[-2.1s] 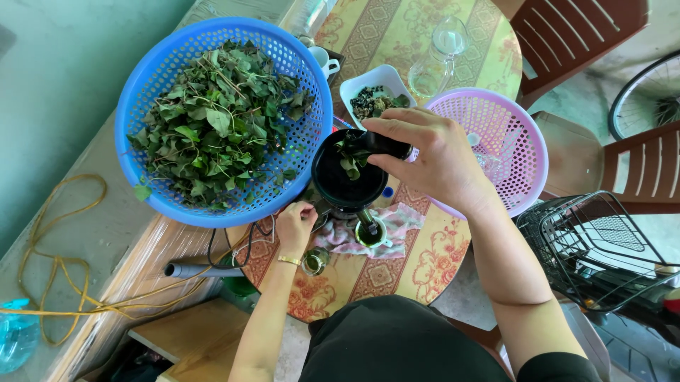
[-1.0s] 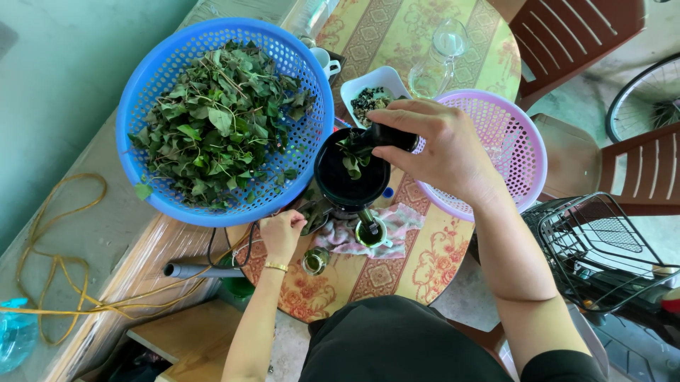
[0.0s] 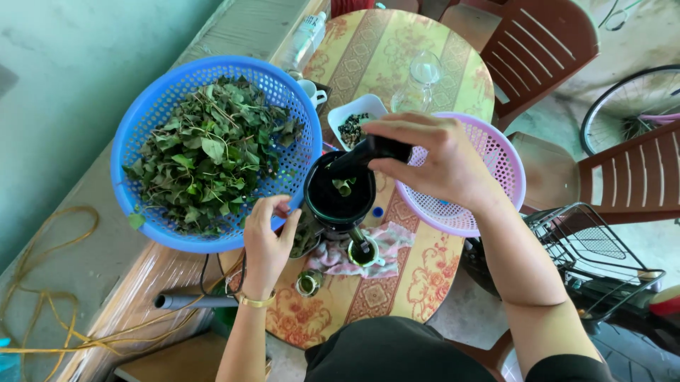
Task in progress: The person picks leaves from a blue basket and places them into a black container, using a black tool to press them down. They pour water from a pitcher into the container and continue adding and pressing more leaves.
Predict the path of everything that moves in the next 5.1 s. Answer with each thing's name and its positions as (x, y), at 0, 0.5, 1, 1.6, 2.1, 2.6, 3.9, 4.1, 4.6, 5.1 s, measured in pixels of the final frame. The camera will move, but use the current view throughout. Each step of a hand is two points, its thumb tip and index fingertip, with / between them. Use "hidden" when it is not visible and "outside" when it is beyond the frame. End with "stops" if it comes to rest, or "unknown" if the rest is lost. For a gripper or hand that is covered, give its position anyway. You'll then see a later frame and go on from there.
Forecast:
black plastic juicer pusher: (369, 156) (367, 157) (353, 156) (336, 163) (344, 177) (321, 195) (295, 233) (296, 232) (299, 246) (282, 254)
clear glass pitcher: (416, 85) (416, 85) (416, 85) (416, 85) (416, 85) (416, 85) (445, 71) (447, 109) (443, 178) (422, 159)
left hand: (300, 211)/(289, 200) (329, 211)/(312, 189) (329, 208)/(312, 185) (326, 204)/(308, 181) (338, 204)/(358, 185) (324, 212)/(342, 198) (307, 261)/(321, 232) (308, 254)/(321, 229) (310, 267)/(323, 241) (295, 274)/(309, 246)
right hand: (375, 169)/(366, 132) (365, 175)/(354, 142) (351, 166)/(336, 138) (333, 171)/(323, 143) (377, 245)/(379, 232) (464, 92)/(456, 98) (468, 40)/(474, 74) (453, 77)/(481, 106) (412, 160)/(456, 162) (376, 160)/(407, 146)

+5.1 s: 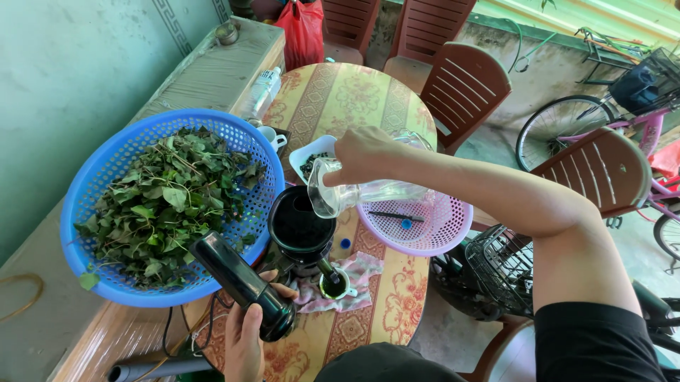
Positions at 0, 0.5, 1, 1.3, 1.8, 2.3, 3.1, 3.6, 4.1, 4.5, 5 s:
black plastic juicer pusher: (242, 284) (242, 285) (241, 285) (241, 285) (243, 284) (245, 280) (298, 270) (292, 245) (239, 217) (260, 190) (316, 184)
clear glass pitcher: (370, 178) (367, 173) (366, 168) (364, 167) (361, 168) (351, 176) (374, 107) (371, 126) stops
left hand: (256, 302)/(271, 274) (257, 302)/(268, 276) (256, 302)/(266, 276) (255, 301)/(265, 276) (258, 301)/(268, 275) (261, 297)/(272, 272) (310, 284)/(329, 258) (309, 260)/(327, 245) (241, 229)/(261, 213) (266, 202)/(283, 194) (191, 240)/(214, 230)
right hand: (328, 183)/(356, 168) (320, 185)/(347, 166) (315, 186)/(340, 162) (312, 188)/(337, 163) (311, 191)/(336, 164) (324, 170)/(348, 159) (383, 107)/(379, 120) (375, 124)/(369, 136) (357, 123)/(353, 111) (305, 231)/(281, 213) (332, 188)/(306, 156)

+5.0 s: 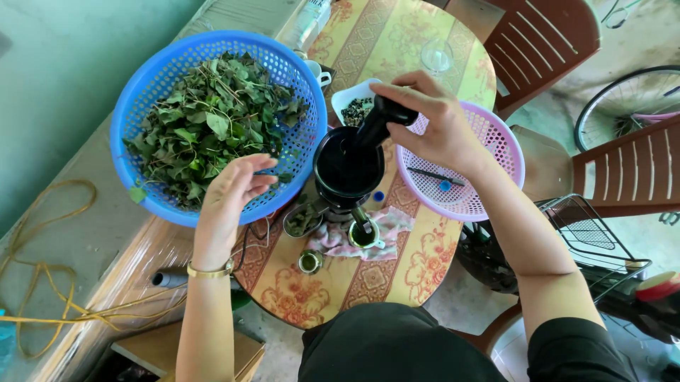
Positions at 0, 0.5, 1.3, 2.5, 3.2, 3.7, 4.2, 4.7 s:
black plastic juicer pusher: (379, 123) (358, 135) (370, 110) (442, 135) (433, 128) (436, 132) stops
handful of green leaves: hidden hidden (202, 169) (347, 150) (350, 146) (348, 139) (349, 161) (344, 162)
left hand: (246, 166)/(266, 159) (222, 177)/(214, 166) (214, 162)/(204, 145) (334, 161)/(337, 148) (345, 141)/(349, 142) (353, 158)/(344, 147) (347, 153)/(335, 138) (332, 168)/(338, 148)
right hand: (394, 129)/(375, 89) (360, 153)/(341, 123) (379, 122)/(365, 80) (456, 147)/(468, 100) (444, 141)/(459, 99) (449, 143)/(466, 102) stops

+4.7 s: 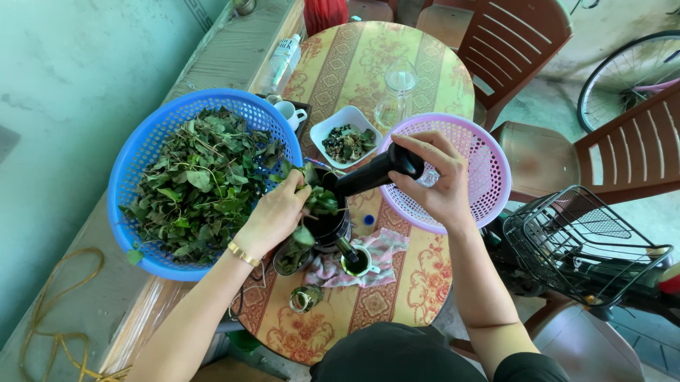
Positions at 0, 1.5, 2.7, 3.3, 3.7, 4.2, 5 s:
black plastic juicer pusher: (379, 171) (379, 175) (299, 166) (349, 160) (359, 159) (377, 154) (336, 175)
handful of green leaves: (313, 203) (321, 190) (291, 191) (311, 198) (320, 194) (318, 191) (306, 202)
left hand: (303, 210)/(306, 190) (314, 191)/(303, 200) (279, 194)/(277, 185) (308, 189)/(307, 182) (316, 192)/(308, 197) (317, 205)/(327, 167) (298, 193)/(294, 178)
right hand: (394, 178)/(396, 141) (394, 182)/(398, 144) (303, 185)/(273, 159) (361, 164)/(353, 124) (373, 165)/(371, 125) (389, 161)/(390, 120) (348, 182)/(343, 145)

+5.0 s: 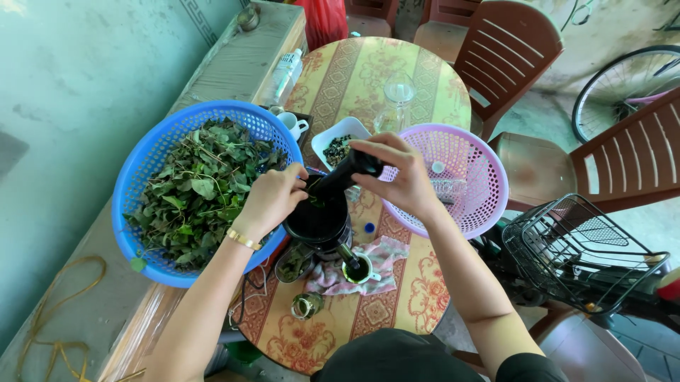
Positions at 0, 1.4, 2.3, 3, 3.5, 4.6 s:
black plastic juicer pusher: (345, 174) (306, 187) (322, 176) (320, 177) (329, 168) (327, 146)
bunch of green leafy stems: hidden hidden hidden (228, 215) (188, 160) (145, 130)
left hand: (306, 194)/(303, 179) (228, 207)/(223, 201) (222, 198)/(227, 193) (237, 225)/(239, 221) (167, 170)/(171, 165) (149, 128)/(145, 121)
right hand: (357, 181)/(353, 145) (313, 198)/(287, 173) (337, 188)/(320, 149) (334, 191)/(318, 152) (340, 182)/(326, 143) (351, 153)/(357, 115)

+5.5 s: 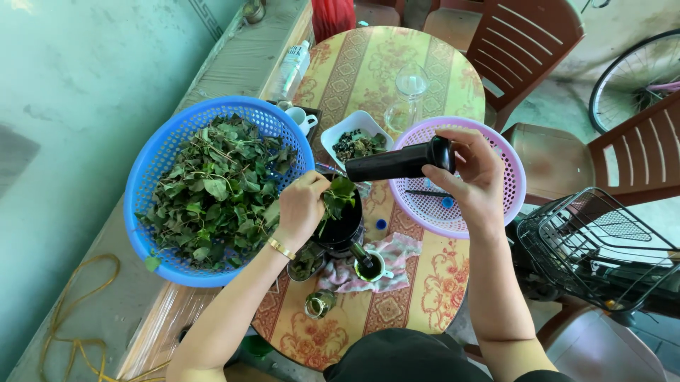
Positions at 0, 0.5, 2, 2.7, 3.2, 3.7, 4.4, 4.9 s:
black plastic juicer pusher: (401, 161) (404, 165) (402, 174) (406, 175) (380, 173) (395, 172) (339, 180) (322, 188)
left hand: (316, 192)/(328, 186) (341, 202)/(330, 202) (329, 187)/(327, 182) (322, 173)/(327, 160) (319, 199)/(314, 192) (337, 201)/(322, 208) (243, 197)/(239, 190) (249, 228)/(249, 214)
right hand: (426, 172)/(441, 137) (427, 175)/(441, 140) (420, 184)/(431, 147) (423, 186)/(436, 150) (392, 181)/(397, 143) (414, 180)/(423, 142) (340, 192)/(318, 163) (323, 194)/(307, 165)

